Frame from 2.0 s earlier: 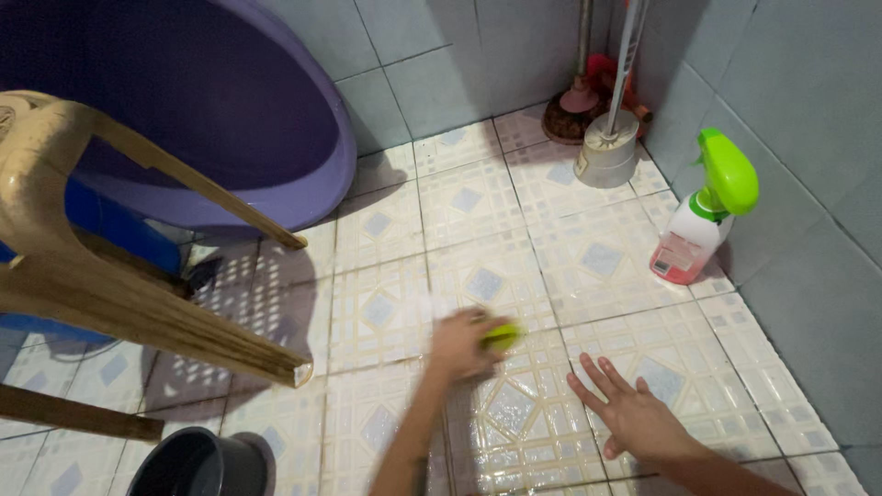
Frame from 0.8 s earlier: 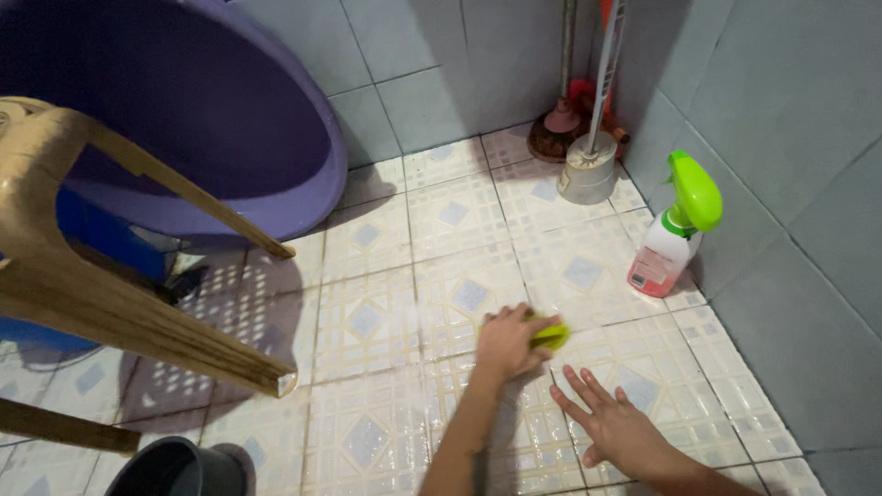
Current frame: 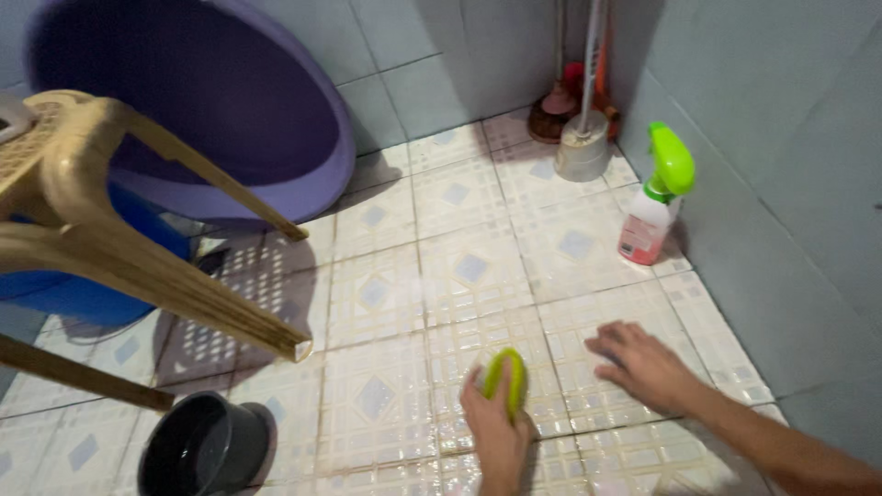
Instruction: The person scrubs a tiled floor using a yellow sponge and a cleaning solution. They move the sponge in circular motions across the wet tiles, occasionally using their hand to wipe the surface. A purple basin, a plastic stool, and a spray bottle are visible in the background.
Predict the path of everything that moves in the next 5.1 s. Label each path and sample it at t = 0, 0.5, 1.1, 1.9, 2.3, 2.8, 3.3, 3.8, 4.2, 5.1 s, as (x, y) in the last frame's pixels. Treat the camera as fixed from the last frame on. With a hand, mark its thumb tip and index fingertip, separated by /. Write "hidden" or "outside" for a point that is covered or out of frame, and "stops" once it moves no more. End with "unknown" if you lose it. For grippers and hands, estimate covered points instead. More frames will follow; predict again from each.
yellow-green scrub brush: (506, 382) (547, 403) (521, 274) (521, 274) (549, 365) (536, 312) (555, 415) (532, 449) (430, 460) (426, 463)
left hand: (515, 409)/(503, 356) (556, 421)/(559, 381) (538, 296)/(537, 263) (548, 299)/(532, 259) (578, 405)/(560, 354) (556, 345)/(547, 301) (527, 419)/(493, 378) outside/(311, 486) outside/(348, 478) outside/(348, 458)
right hand: (597, 374)/(588, 342) (614, 379)/(597, 344) (612, 354)/(603, 326) (613, 350)/(603, 321) (600, 354)/(592, 327) (612, 357)/(600, 326) (554, 449)/(563, 380) (558, 484)/(509, 431) outside/(414, 457) outside/(411, 455)

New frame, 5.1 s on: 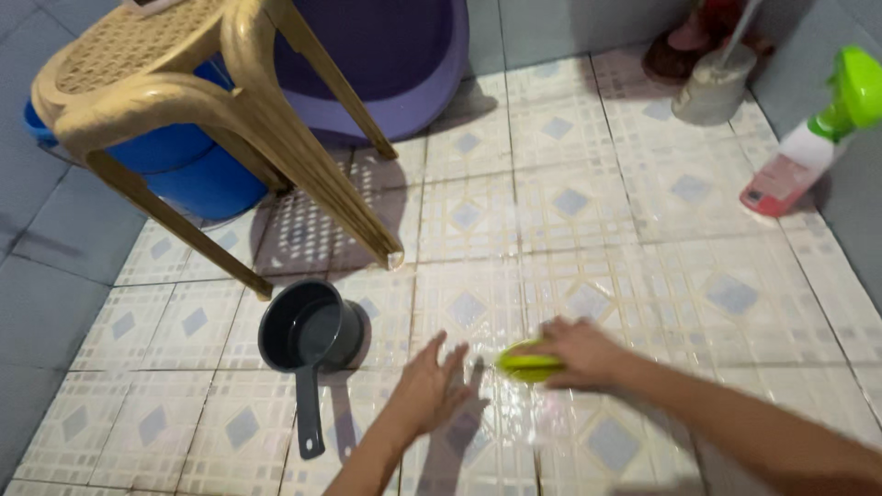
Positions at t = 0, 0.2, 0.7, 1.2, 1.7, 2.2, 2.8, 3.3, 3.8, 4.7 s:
yellow-green scrub brush: (532, 362) (640, 359) (596, 298) (632, 353) (637, 291) (622, 268) (645, 345) (654, 289) (576, 271) (526, 273)
left hand: (469, 392)/(464, 343) (453, 384)/(443, 342) (455, 399)/(448, 360) (504, 381)/(490, 340) (530, 340)/(528, 299) (530, 340)/(528, 297) (544, 343)/(544, 302) (525, 350)/(527, 305) (477, 350)/(469, 308) (484, 352)/(479, 310)
right hand: (550, 393)/(516, 354) (651, 395)/(621, 340) (588, 319)/(611, 285) (628, 370)/(622, 316) (626, 308)/(642, 265) (613, 286)/(627, 246) (642, 371)/(642, 319) (643, 307)/(665, 270) (563, 286)/(584, 266) (515, 284)/(541, 248)

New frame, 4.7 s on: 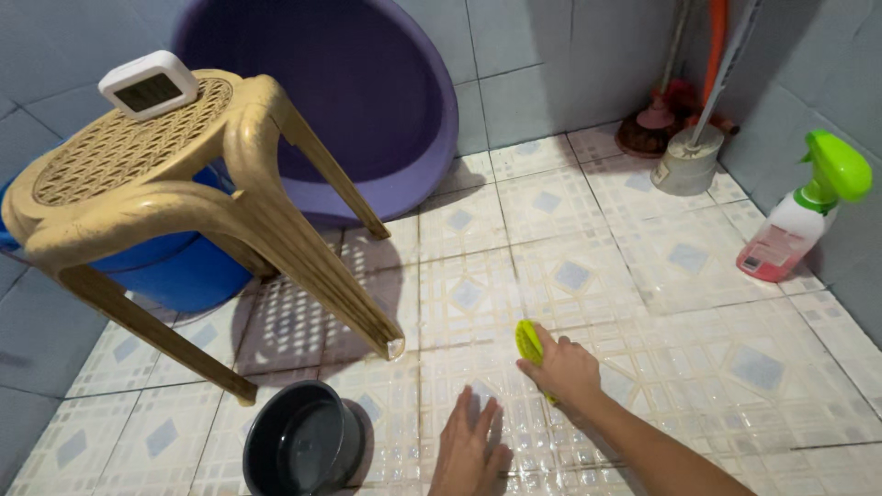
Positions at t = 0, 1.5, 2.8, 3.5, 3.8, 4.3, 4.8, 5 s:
yellow-green scrub brush: (533, 350) (577, 374) (551, 328) (541, 371) (714, 402) (550, 438) (628, 420) (539, 432)
left hand: (502, 448)/(491, 400) (469, 467)/(457, 418) (480, 434)/(465, 390) (504, 417)/(492, 369) (507, 417)/(499, 368) (502, 416)/(491, 369) (521, 433)/(513, 387) (530, 409)/(505, 376)
right hand: (524, 364)/(545, 321) (573, 401)/(580, 350) (541, 349)/(550, 309) (540, 394)/(535, 347) (711, 438)/(682, 376) (567, 476)/(532, 431) (640, 456)/(605, 401) (543, 467)/(527, 420)

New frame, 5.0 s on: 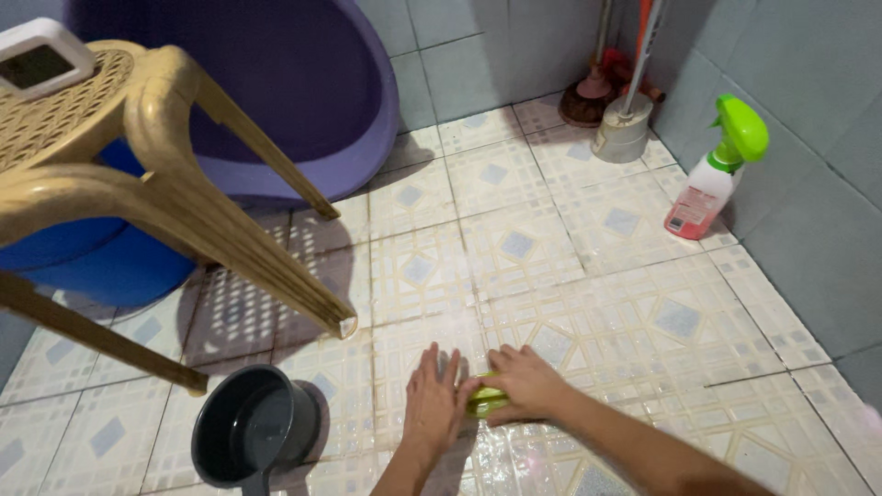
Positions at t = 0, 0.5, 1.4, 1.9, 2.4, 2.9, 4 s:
yellow-green scrub brush: (487, 400) (623, 353) (582, 359) (560, 312) (551, 298) (535, 318) (627, 377)
left hand: (476, 378)/(453, 349) (458, 370)/(436, 350) (468, 371)/(444, 349) (473, 379)/(452, 355) (493, 369)/(472, 346) (499, 369)/(477, 345) (481, 373)/(457, 343)
right hand: (490, 432)/(475, 389) (625, 385)/(596, 335) (575, 385)/(581, 337) (547, 327)/(561, 289) (536, 315)/(555, 281) (523, 337)/(529, 292) (619, 401)/(609, 350)

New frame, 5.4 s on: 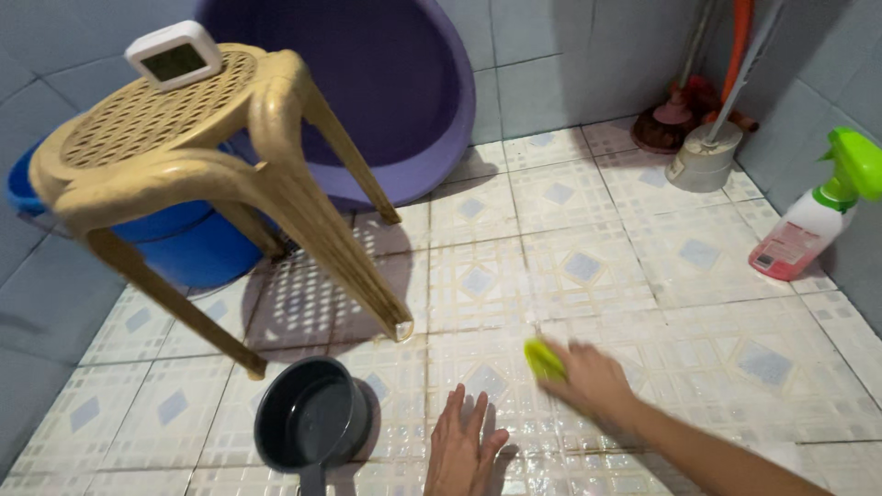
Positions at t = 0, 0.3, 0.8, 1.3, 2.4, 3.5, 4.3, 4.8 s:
yellow-green scrub brush: (547, 364) (559, 444) (536, 361) (564, 463) (540, 352) (548, 375) (557, 421) (527, 317)
left hand: (503, 432)/(479, 396) (514, 437)/(490, 396) (498, 425)/(476, 390) (595, 462)/(554, 418) (559, 360)/(542, 327) (559, 381)/(559, 352) (574, 410)/(528, 372) (544, 337)/(537, 311)
right hand: (541, 384)/(544, 336) (558, 470)/(549, 414) (528, 380)/(534, 336) (573, 477)/(586, 413) (676, 383)/(673, 352) (770, 478)/(715, 380) (775, 465)/(715, 370) (778, 470)/(717, 377)

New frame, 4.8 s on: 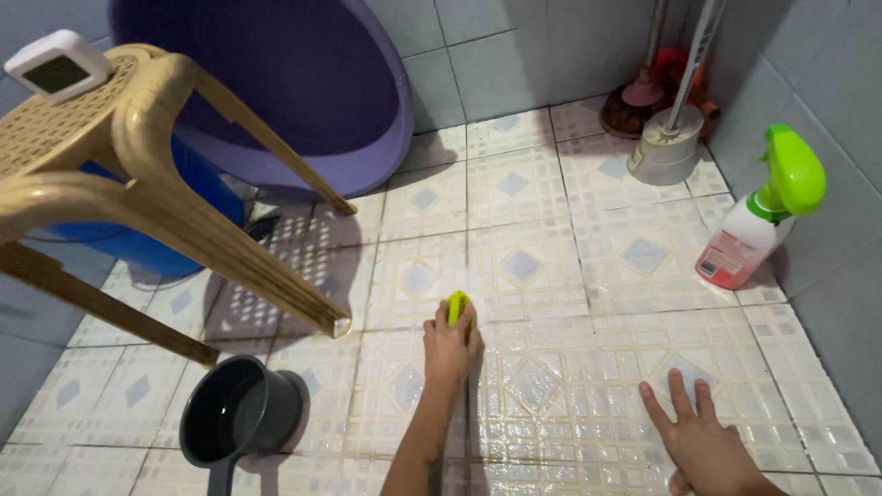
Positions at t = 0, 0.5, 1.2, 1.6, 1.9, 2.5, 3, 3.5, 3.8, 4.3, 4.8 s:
yellow-green scrub brush: (458, 311) (456, 360) (454, 366) (546, 392) (596, 366) (602, 400) (613, 344) (590, 290) (620, 420) (588, 303) (713, 295)
left hand: (472, 333)/(470, 306) (472, 385)/(472, 352) (467, 393)/(468, 360) (564, 424)/(551, 373) (620, 402)/(605, 357) (630, 438)/(610, 389) (634, 386)/(625, 338) (607, 321)/(602, 284) (638, 448)/(632, 394) (597, 321)/(604, 296) (721, 330)/(723, 293)
right hand: (690, 488)/(646, 386) (681, 490)/(643, 386) (678, 490)/(642, 386) (666, 460)/(658, 381) (710, 429)/(718, 384) (704, 423)/(712, 380) (723, 434)/(717, 384) (724, 435)/(712, 383) (728, 437)/(716, 384) (717, 437)/(716, 383) (705, 442)/(713, 384)

